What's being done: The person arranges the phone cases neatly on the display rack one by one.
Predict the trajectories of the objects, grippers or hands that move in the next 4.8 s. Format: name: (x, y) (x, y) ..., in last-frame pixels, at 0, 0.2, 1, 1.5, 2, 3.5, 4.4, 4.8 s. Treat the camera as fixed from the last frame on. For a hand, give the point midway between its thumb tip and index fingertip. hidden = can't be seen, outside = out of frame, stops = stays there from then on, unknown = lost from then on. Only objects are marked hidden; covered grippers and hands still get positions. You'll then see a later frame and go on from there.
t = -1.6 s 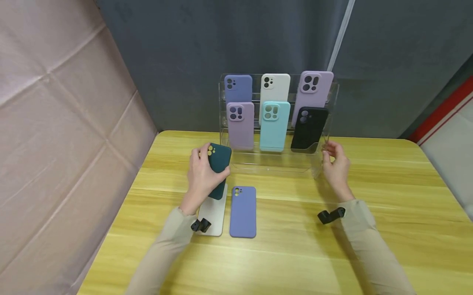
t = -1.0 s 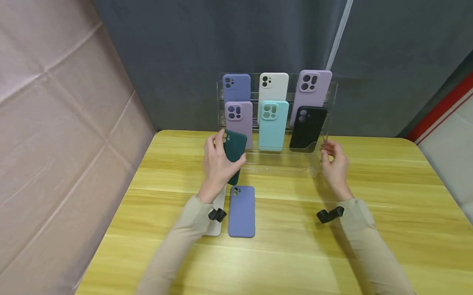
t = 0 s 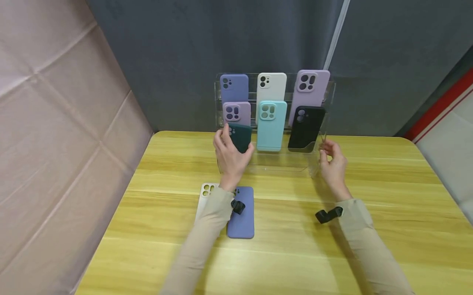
left hand: (239, 133) (237, 135) (239, 139) (239, 140) (234, 141) (218, 179) (217, 191) (219, 183)

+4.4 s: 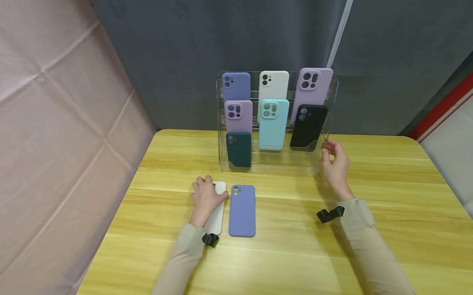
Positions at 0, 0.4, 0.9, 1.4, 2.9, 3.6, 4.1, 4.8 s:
cream white phone case: (211, 208) (213, 202) (222, 191) (240, 178) (276, 146) (275, 148) stops
left hand: (218, 189) (220, 182) (226, 169) (244, 155) (283, 128) (280, 134) (281, 133) (265, 140)

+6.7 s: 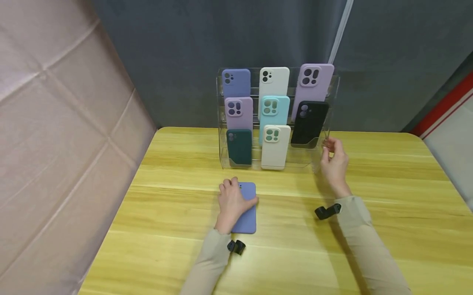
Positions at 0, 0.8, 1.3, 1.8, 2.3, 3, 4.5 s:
periwinkle blue phone case: (244, 208) (242, 208) (248, 201) (269, 184) (291, 164) (307, 142) (313, 145)
left hand: (246, 190) (248, 193) (255, 184) (275, 166) (299, 147) (318, 126) (323, 130)

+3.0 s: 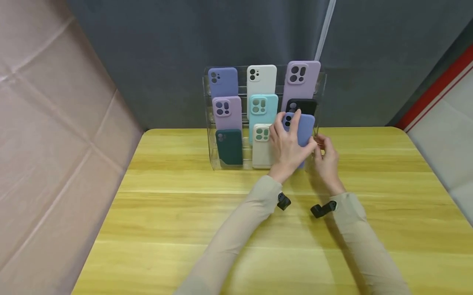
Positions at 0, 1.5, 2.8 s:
left hand: (307, 123) (312, 127) (306, 135)

